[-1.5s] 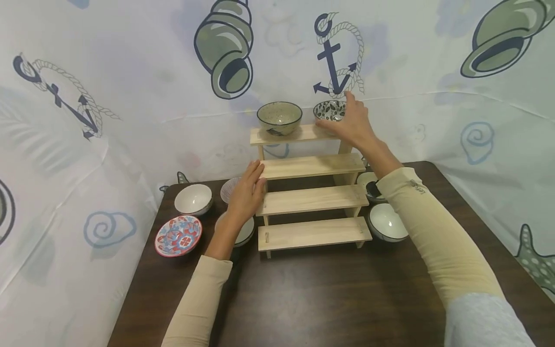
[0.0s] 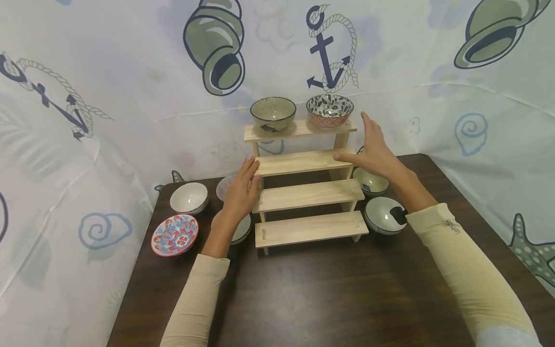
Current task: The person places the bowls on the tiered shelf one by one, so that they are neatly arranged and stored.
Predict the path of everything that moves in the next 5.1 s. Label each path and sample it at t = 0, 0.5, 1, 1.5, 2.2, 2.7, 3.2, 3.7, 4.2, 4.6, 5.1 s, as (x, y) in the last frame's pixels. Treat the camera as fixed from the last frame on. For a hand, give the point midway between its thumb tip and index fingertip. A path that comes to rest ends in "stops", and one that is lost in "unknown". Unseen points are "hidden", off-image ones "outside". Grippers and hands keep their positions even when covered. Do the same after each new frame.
white bowl with dark rim: (385, 216) (385, 216) (385, 216) (385, 216) (385, 216) (385, 216) (385, 216) (385, 216) (384, 216) (384, 215) (394, 206)
right hand: (341, 133) (346, 144) (352, 156) (355, 165) (360, 177) (366, 186) (371, 200) (371, 213) (372, 214) (374, 211) (387, 201)

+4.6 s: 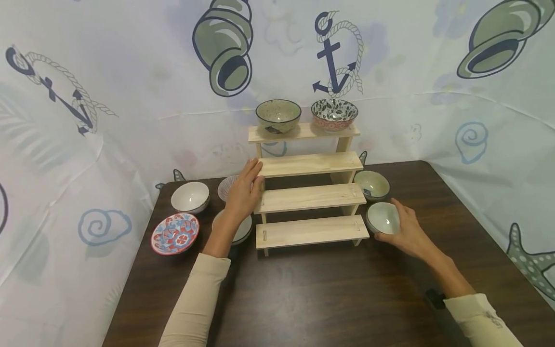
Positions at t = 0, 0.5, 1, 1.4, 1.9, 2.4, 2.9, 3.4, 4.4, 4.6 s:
white bowl with dark rim: (387, 220) (397, 211) (400, 204) (402, 198) (398, 195) (395, 189) (389, 183) (381, 176) (357, 168) (352, 168)
right hand: (376, 216) (389, 206) (393, 197) (394, 191) (391, 187) (388, 181) (382, 176) (371, 168) (347, 158) (342, 159)

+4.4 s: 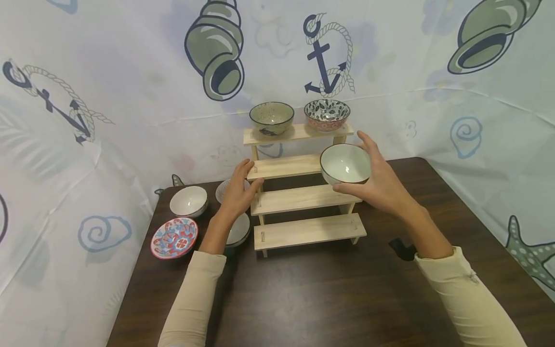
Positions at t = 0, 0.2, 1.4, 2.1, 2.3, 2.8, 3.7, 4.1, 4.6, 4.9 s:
white bowl with dark rim: (345, 166) (340, 166) (310, 167) (299, 162) (297, 161) (290, 159) (282, 153) (279, 154) stops
right hand: (338, 157) (334, 158) (302, 161) (289, 155) (289, 154) (282, 152) (275, 148) (272, 149) (268, 148) (266, 149)

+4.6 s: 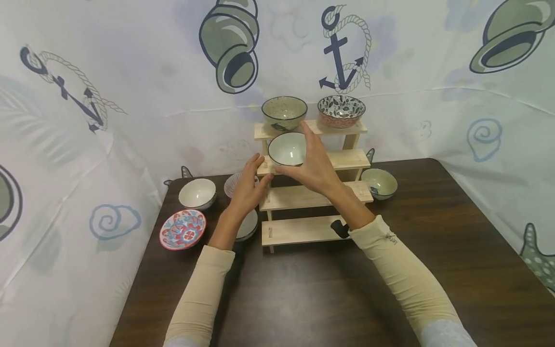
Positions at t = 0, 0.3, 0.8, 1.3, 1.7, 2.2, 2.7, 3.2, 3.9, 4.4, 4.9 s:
right hand: (281, 144) (279, 145) (278, 145) (277, 149) (285, 151) (302, 155) (319, 157) (332, 161) (349, 161) unknown

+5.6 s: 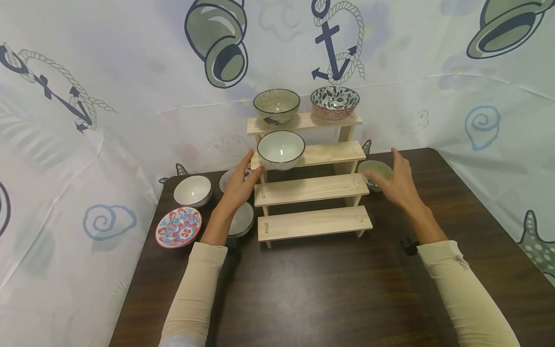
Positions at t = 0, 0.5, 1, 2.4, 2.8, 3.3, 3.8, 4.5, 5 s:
olive green bowl with blue motif: (375, 174) (375, 174) (375, 174) (372, 175) (372, 175) (384, 171) (394, 168) (400, 164) (401, 164)
right hand: (373, 159) (373, 165) (372, 166) (369, 173) (368, 171) (378, 168) (387, 165) (394, 160) (395, 158)

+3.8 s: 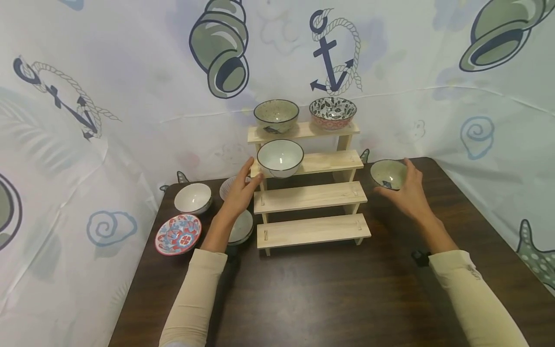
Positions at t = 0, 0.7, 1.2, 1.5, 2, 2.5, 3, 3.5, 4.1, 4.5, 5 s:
olive green bowl with blue motif: (389, 175) (395, 173) (396, 171) (396, 171) (392, 168) (384, 167) (374, 165) (366, 165) (354, 161) (348, 159) (342, 151)
right hand: (384, 173) (391, 169) (392, 167) (392, 166) (388, 164) (380, 163) (368, 162) (361, 160) (348, 156) (343, 153) (337, 147)

